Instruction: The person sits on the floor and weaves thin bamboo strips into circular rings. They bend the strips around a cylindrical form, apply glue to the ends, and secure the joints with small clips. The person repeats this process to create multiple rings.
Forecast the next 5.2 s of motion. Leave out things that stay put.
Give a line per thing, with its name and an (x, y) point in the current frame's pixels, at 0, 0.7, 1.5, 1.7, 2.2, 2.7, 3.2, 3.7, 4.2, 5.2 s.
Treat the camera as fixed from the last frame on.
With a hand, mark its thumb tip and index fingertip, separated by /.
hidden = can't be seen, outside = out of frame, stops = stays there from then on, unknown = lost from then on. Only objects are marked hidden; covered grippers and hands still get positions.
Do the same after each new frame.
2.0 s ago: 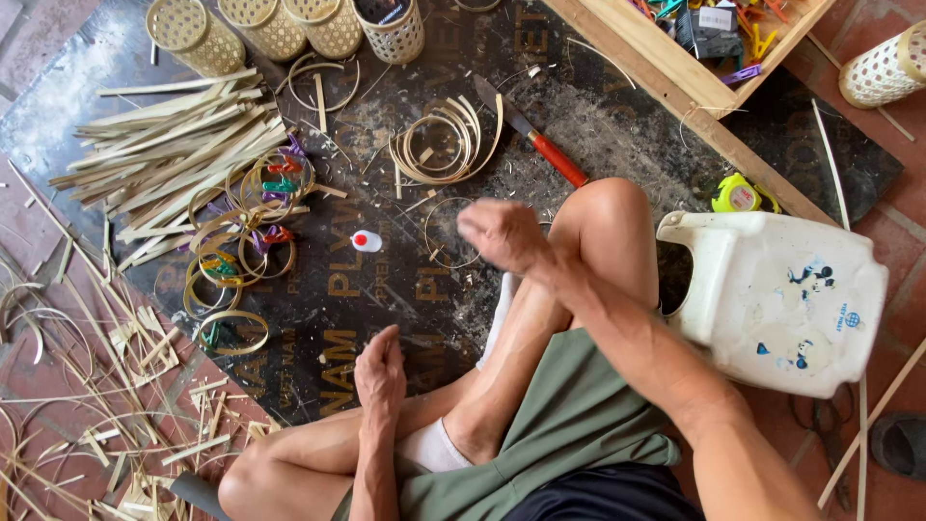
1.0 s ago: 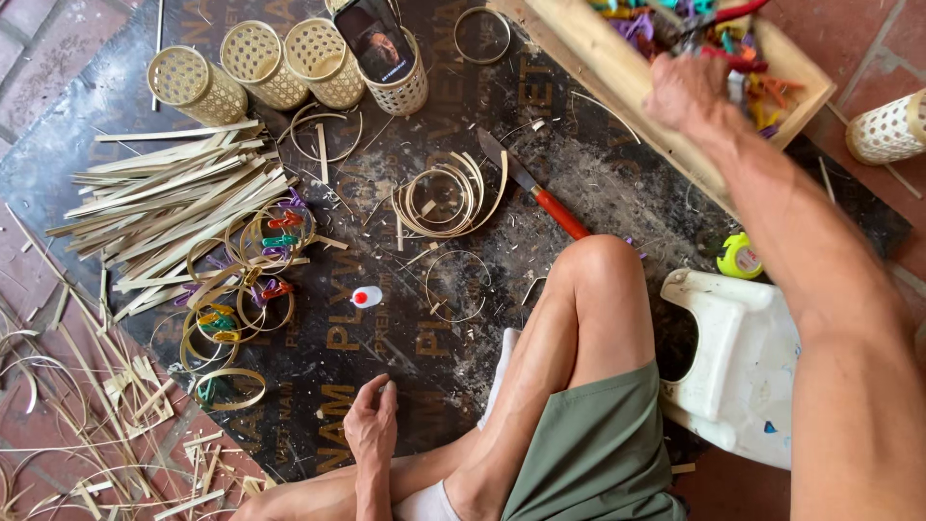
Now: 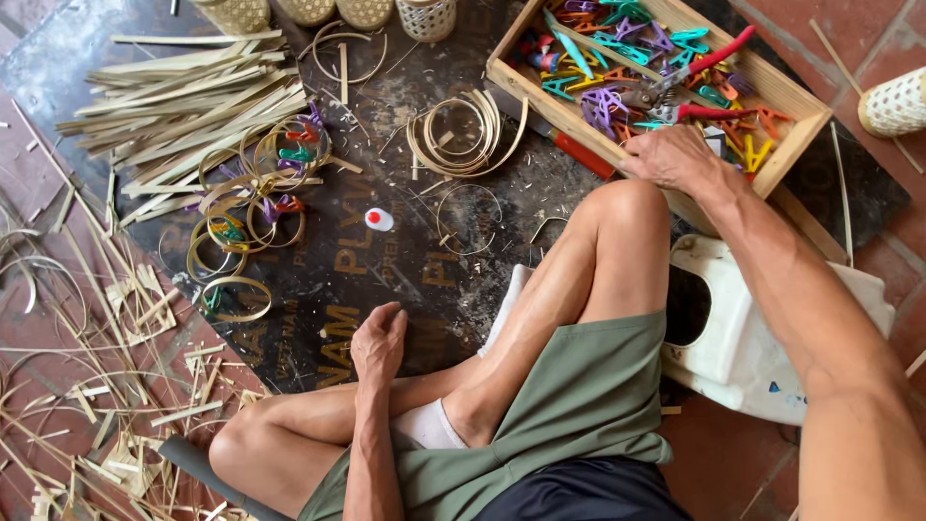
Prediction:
wooden tray of clips: (658, 94) (603, 129) stops
curved bamboo strip: hidden (456, 169) (466, 99) (428, 210) (457, 328) (460, 388) (446, 398) (449, 404) (447, 408) (422, 397)
left hand: (401, 312)/(394, 303) (409, 321)/(413, 323) (425, 307)/(431, 308) (401, 303)/(415, 294) (362, 351)/(353, 333) (394, 393)/(389, 381) (448, 434)/(436, 420) (455, 441)/(440, 424) (459, 443)/(444, 430) (451, 457)/(445, 428)
right hand: (623, 165)/(638, 161) (491, 161)/(500, 168) (498, 156)/(504, 154) (493, 227)/(499, 233) (458, 313)/(451, 296) (469, 327)/(461, 317) (480, 403)/(462, 402) (487, 411)/(460, 408) (488, 414)/(462, 411) (463, 421)/(460, 410)

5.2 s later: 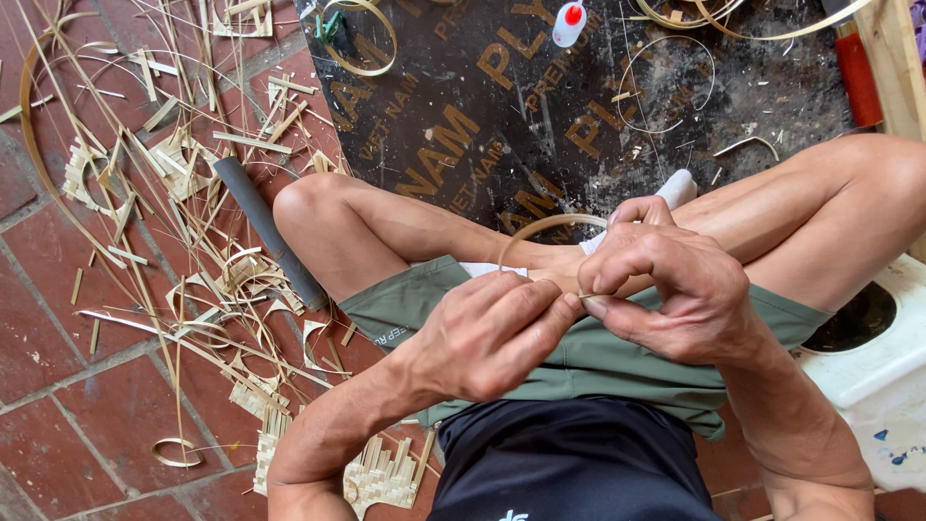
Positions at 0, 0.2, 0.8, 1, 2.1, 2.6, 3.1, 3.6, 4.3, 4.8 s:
curved bamboo strip: (557, 253) (561, 248) (523, 278) (517, 271) (521, 267) (528, 256) (533, 253) (534, 268) stops
left hand: (551, 328)/(572, 298) (559, 310)/(561, 294) (524, 310)/(499, 306) (523, 313)/(499, 313) (534, 306)/(530, 279) (538, 303)/(531, 274) (527, 293)/(528, 283) (534, 307)/(536, 298) (540, 313)/(536, 303) (535, 305)/(523, 291)
right hand: (585, 301)/(607, 289) (588, 293)/(599, 284) (527, 280)/(519, 261) (537, 296)/(538, 273) (545, 294)/(556, 270) (552, 287)/(572, 264) (545, 274)/(560, 253) (552, 289)/(566, 268) (548, 288)/(565, 256) (546, 278)/(565, 256)

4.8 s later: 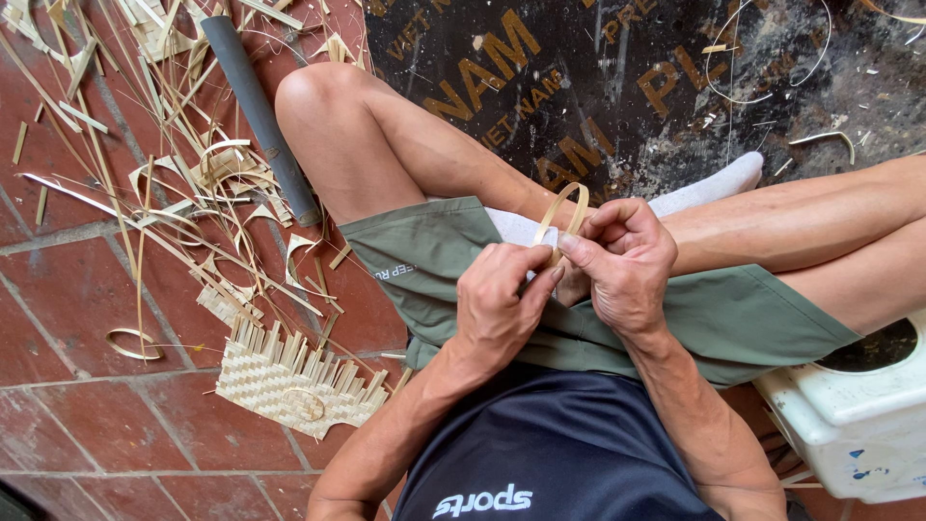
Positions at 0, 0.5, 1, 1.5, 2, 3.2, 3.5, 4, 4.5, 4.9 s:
curved bamboo strip: (564, 224) (551, 223) (563, 222) (564, 216) (566, 218) (568, 218) (558, 219) (549, 207) stops
left hand: (556, 269)/(548, 252) (546, 271)/(545, 255) (536, 267)/(531, 240) (552, 256)/(549, 236) (536, 267)/(535, 243) (558, 269)/(563, 229) (557, 257)/(560, 239) (554, 241)/(553, 222) (559, 238)/(559, 219) (561, 244)/(562, 227)
right hand: (570, 241)/(596, 222) (568, 241)/(589, 225) (579, 231)/(600, 214) (579, 219)/(598, 205) (595, 222)/(614, 203) (569, 254)/(593, 216) (587, 238)/(604, 206) (561, 253)/(571, 247) (567, 250)/(575, 243) (572, 253)/(579, 244)

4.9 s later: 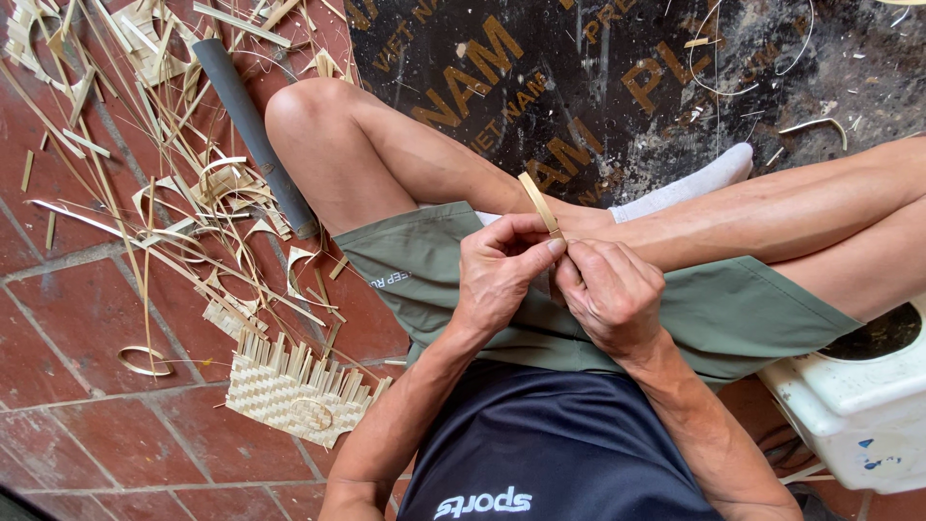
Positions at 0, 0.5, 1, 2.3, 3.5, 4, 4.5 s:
curved bamboo strip: (543, 210) (540, 215) (542, 217) (537, 185) (564, 152) (565, 157) (568, 159)
glue bottle with red cap: hidden hidden hidden outside (691, 190) (680, 203) (660, 210)
left hand: (556, 244)/(555, 226) (553, 253)/(552, 232) (555, 262)/(555, 240) (548, 230)/(549, 204) (579, 206)/(579, 166) (581, 210)/(582, 170) (584, 214)/(586, 172)
right hand: (565, 252)/(572, 243) (560, 261)/(569, 255) (581, 254)/(578, 246) (646, 67)/(669, 43) (667, 215)/(698, 155) (676, 220)/(685, 170) (674, 227)/(668, 185)

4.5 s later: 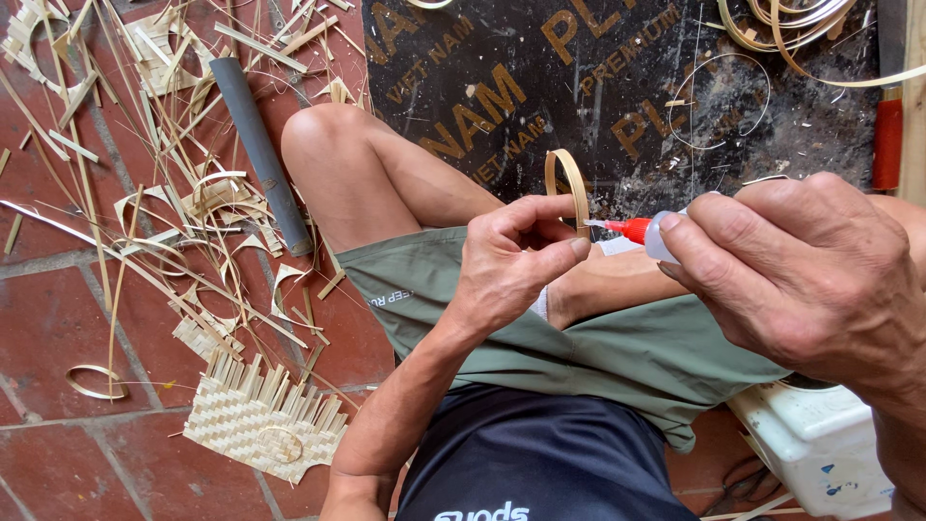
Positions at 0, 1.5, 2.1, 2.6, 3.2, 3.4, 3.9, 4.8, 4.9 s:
curved bamboo strip: (567, 192) (584, 196) (585, 185) (574, 172) (583, 182) (584, 183) (586, 182) (572, 141) (594, 142)
glue bottle with red cap: (663, 236) (687, 233) (740, 179) (707, 220) (712, 229) (711, 228) (717, 219) (584, 56) (584, 56)
left hand: (581, 243)/(583, 205) (589, 246)/(593, 211) (580, 236)/(582, 197) (588, 233)/(585, 194) (593, 239)/(593, 199) (595, 240)/(595, 201) (593, 238)/(593, 201) (558, 189)/(560, 143) (581, 185)/(584, 144)
right hand: (671, 254)/(670, 215) (685, 245)/(692, 208) (723, 214)/(744, 151) (690, 231)/(707, 186) (690, 246)/(704, 192) (686, 249)/(697, 191) (709, 235)/(714, 178) (617, 70)/(621, 74) (777, 61)/(764, 73)

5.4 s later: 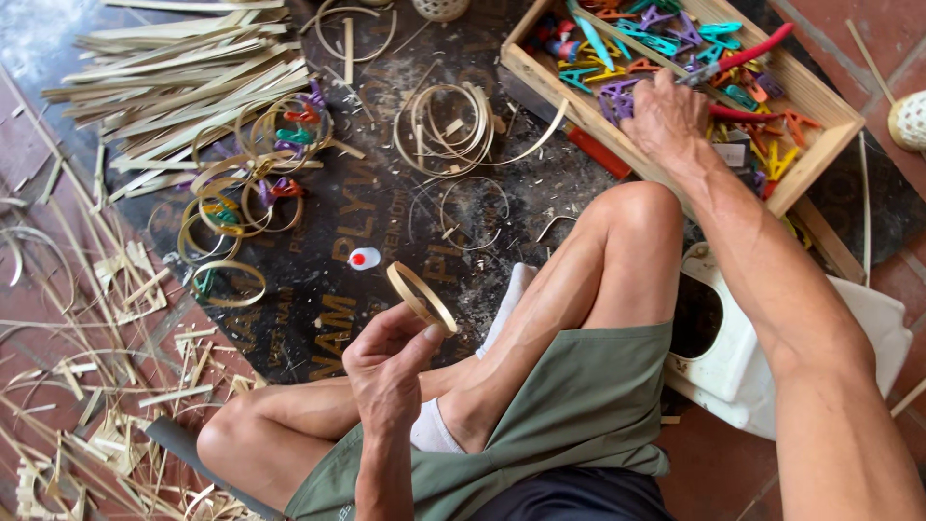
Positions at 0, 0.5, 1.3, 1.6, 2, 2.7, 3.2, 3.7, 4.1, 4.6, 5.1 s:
curved bamboo strip: (422, 300) (440, 300) (473, 324) (466, 326) (454, 361) (488, 429) (441, 405) (430, 404) (423, 408) (404, 399) (298, 241)
purple plastic clip: (625, 98) (528, 268) (508, 354) (506, 340) (502, 326) (451, 364) (394, 359) (390, 353) (383, 355) (369, 350) (262, 198)
left hand: (434, 329)/(423, 304) (460, 341)/(450, 317) (493, 369)/(490, 342) (490, 367)/(476, 332) (434, 400)/(432, 357) (463, 412)/(450, 378) (420, 393)/(400, 361) (412, 393)/(392, 363) (400, 389)/(380, 367) (391, 379)/(374, 362) (278, 217)/(266, 217)
right hand: (628, 117)/(649, 100) (557, 276)/(533, 254) (533, 362)/(501, 339) (526, 346)/(498, 316) (517, 308)/(493, 319) (458, 333)/(464, 369) (450, 367)/(442, 360) (439, 361)/(436, 361) (426, 369)/(432, 375) (411, 363)/(407, 362) (464, 285)/(461, 277)

